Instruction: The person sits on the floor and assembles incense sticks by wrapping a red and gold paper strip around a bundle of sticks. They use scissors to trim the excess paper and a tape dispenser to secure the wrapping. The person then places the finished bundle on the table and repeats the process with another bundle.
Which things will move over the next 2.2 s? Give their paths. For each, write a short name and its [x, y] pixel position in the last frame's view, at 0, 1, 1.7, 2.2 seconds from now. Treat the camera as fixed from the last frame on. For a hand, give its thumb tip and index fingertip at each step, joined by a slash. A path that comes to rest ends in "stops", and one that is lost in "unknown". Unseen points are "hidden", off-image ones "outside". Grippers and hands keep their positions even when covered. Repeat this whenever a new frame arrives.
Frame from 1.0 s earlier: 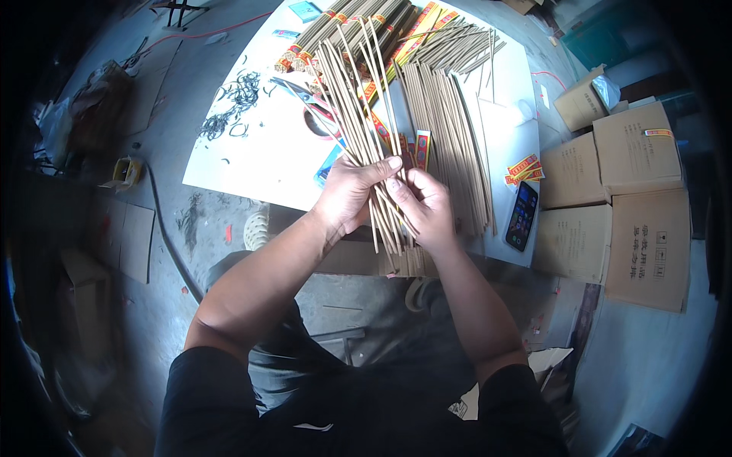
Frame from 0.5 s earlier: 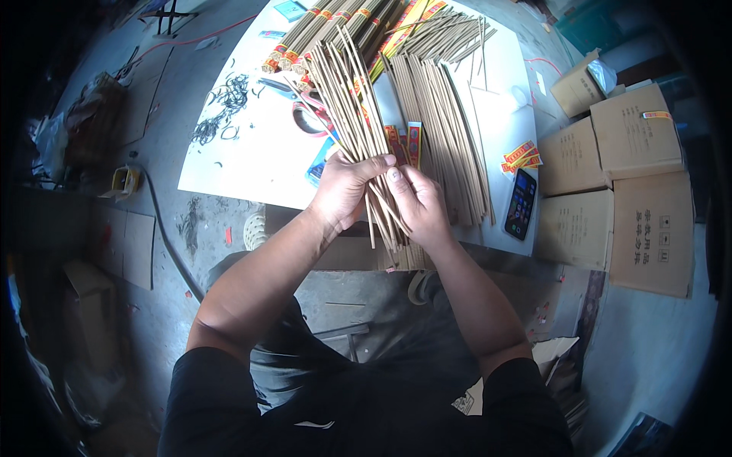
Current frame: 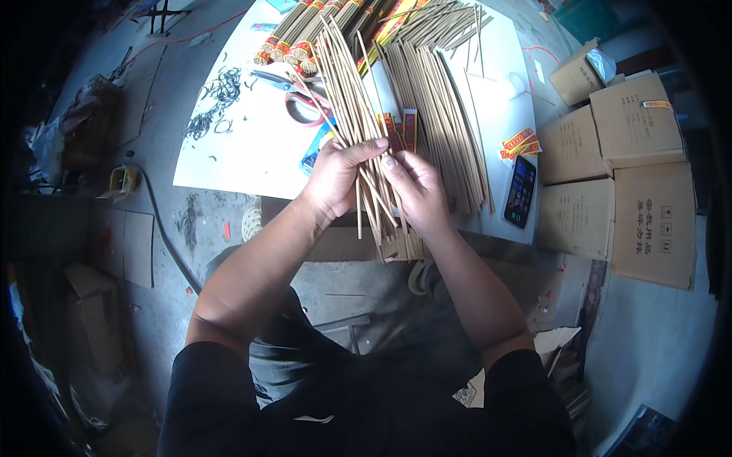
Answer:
bundle of unwrapped incense sticks: [353, 126] [343, 123] [228, 101] [240, 121]
left hand: [381, 142]/[382, 133] [366, 136]/[368, 131] [255, 114]/[247, 106] [254, 148]/[227, 113]
right hand: [386, 162]/[379, 167] [374, 161]/[380, 175] [496, 126]/[500, 119] [533, 165]/[536, 164]

